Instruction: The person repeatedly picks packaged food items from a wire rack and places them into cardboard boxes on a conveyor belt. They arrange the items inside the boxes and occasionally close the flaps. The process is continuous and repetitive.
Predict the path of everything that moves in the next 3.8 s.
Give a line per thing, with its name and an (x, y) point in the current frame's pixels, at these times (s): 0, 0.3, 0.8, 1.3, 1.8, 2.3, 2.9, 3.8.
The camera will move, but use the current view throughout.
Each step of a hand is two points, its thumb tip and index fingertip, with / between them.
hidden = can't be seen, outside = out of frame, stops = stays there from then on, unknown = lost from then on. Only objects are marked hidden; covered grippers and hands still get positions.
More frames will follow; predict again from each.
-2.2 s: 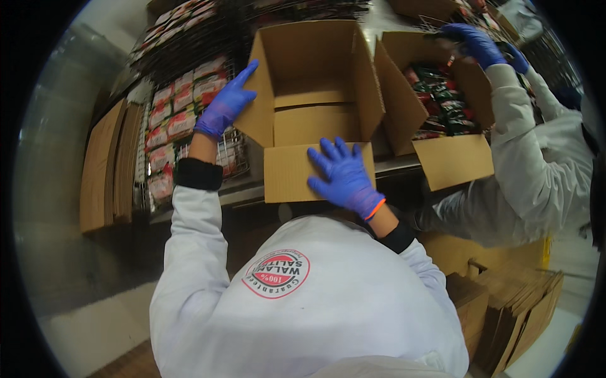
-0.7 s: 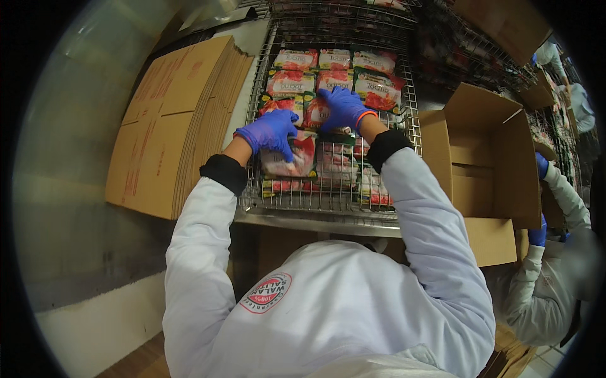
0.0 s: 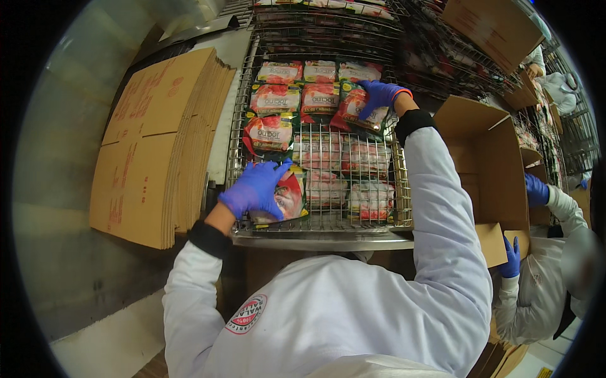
red and green meat packets: (281, 197) (286, 204) (311, 161) (459, 200) (444, 196) (441, 195) (444, 197) (464, 202)
red and green meat packets: (361, 110) (360, 133) (385, 129) (444, 185) (451, 188) (451, 190) (447, 191) (449, 196)
red and green meat packets: (268, 133) (268, 133) (268, 133) (268, 133) (273, 134) (275, 105) (278, 161) (456, 197)
left hand: (280, 216)/(289, 162) (284, 222)/(285, 185) (292, 154)/(284, 133) (446, 203)/(435, 176) (260, 139)/(267, 110) (267, 117)/(275, 87) (270, 167)/(265, 137) (428, 143)/(441, 132)
right hand: (362, 120)/(358, 85) (363, 145)/(367, 108) (385, 142)/(404, 118) (444, 184)/(450, 177) (447, 192)/(466, 185) (453, 191)/(464, 186) (450, 188)/(462, 185) (467, 189)/(464, 192)

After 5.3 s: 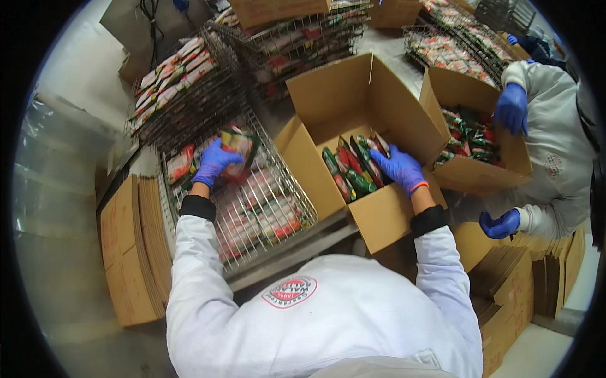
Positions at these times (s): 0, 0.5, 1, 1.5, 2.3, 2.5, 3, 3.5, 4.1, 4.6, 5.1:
open cardboard box: (360, 146) (360, 146) (371, 149) (353, 136) (369, 139) (368, 133) stops
red and green meat packets: (371, 161) (373, 157) (376, 143) stops
red and green meat packets: (239, 151) (363, 114) (399, 123) stops
red and green meat packet: hidden hidden hidden (237, 221) (238, 228) (233, 222) (282, 193) (275, 209) (255, 155) (393, 138) (401, 142)
left hand: (242, 152)/(233, 146) (355, 128)/(363, 100) (300, 145)/(301, 120) (241, 232)/(242, 195) (238, 232)/(224, 208) (241, 239)/(228, 210) (276, 136)/(279, 125) (283, 220)/(263, 187) (242, 166)/(242, 152) (404, 117)/(403, 112) (404, 127)/(400, 107)
right hand: (374, 153)/(391, 149) (371, 159)/(390, 144) (422, 161)/(422, 146) (377, 156)/(378, 141) (384, 175)/(392, 175) (397, 162)/(402, 162) (395, 147)/(400, 149) (397, 147)/(403, 150) (396, 147)/(400, 150) (408, 145)/(410, 140) (403, 145)/(416, 131)

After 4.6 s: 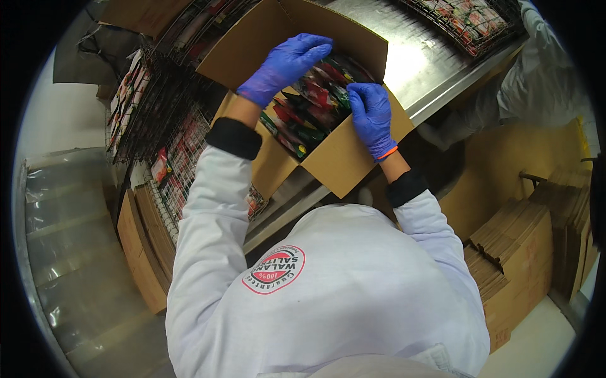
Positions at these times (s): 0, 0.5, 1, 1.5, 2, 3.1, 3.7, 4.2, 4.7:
wire rack tray: (189, 165) (189, 165) (189, 165) (189, 165) (189, 165) (200, 189) (161, 206) (147, 170) (260, 71)
red and green meat packet: (320, 94) (343, 92) (339, 88) hidden hidden hidden hidden hidden hidden
red and green meat packet: (159, 165) (159, 165) (159, 165) (161, 163) (159, 175) hidden (273, 90) stops
left hand: (331, 63)/(336, 55) (347, 72)/(341, 48) (266, 70)/(264, 57) (166, 166)/(157, 151) (163, 171)/(155, 166) (251, 225)/(245, 227) (130, 289)/(140, 284) (141, 332)/(148, 316) (319, 267)/(304, 267)
right hand: (350, 95)/(351, 89) (344, 97)/(354, 76) (355, 77)/(366, 54) (319, 95)/(323, 69) (267, 138)/(262, 102) (217, 114)/(225, 83) (184, 143)/(208, 151) (181, 186)/(204, 69) (494, 95)/(453, 6)

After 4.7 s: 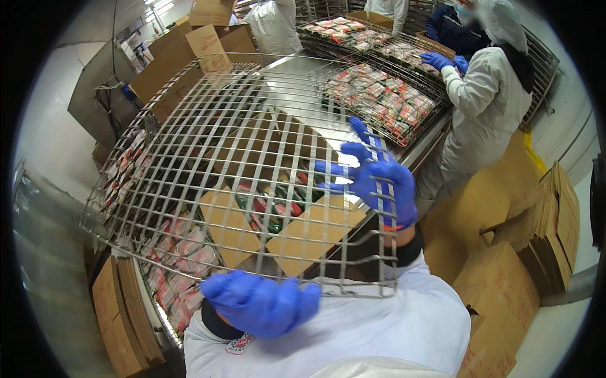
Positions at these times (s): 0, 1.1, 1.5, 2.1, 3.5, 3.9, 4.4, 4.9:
wire rack tray: (251, 175) (359, 90) (349, 98) stops
red and green meat packets: hidden (178, 274) (187, 272) (187, 280) (252, 163) (252, 187) (224, 195) (235, 194)
red and green meat packet: hidden (205, 260) (205, 260) (205, 260) (205, 260) (205, 260) (209, 265) (212, 274)
left hand: (283, 282)/(274, 283) (169, 289)/(166, 285) (193, 279)/(177, 259) (189, 290)/(182, 275) (206, 235)/(202, 229) (236, 301)/(210, 275) (209, 271)/(205, 252) (213, 284)/(211, 267)
right hand: (379, 168)/(356, 122) (385, 92)/(385, 90) (286, 175)/(281, 150) (211, 294)/(202, 282) (243, 166)/(246, 159) (234, 187)/(246, 184) (209, 205)/(214, 182) (218, 242)/(211, 225)

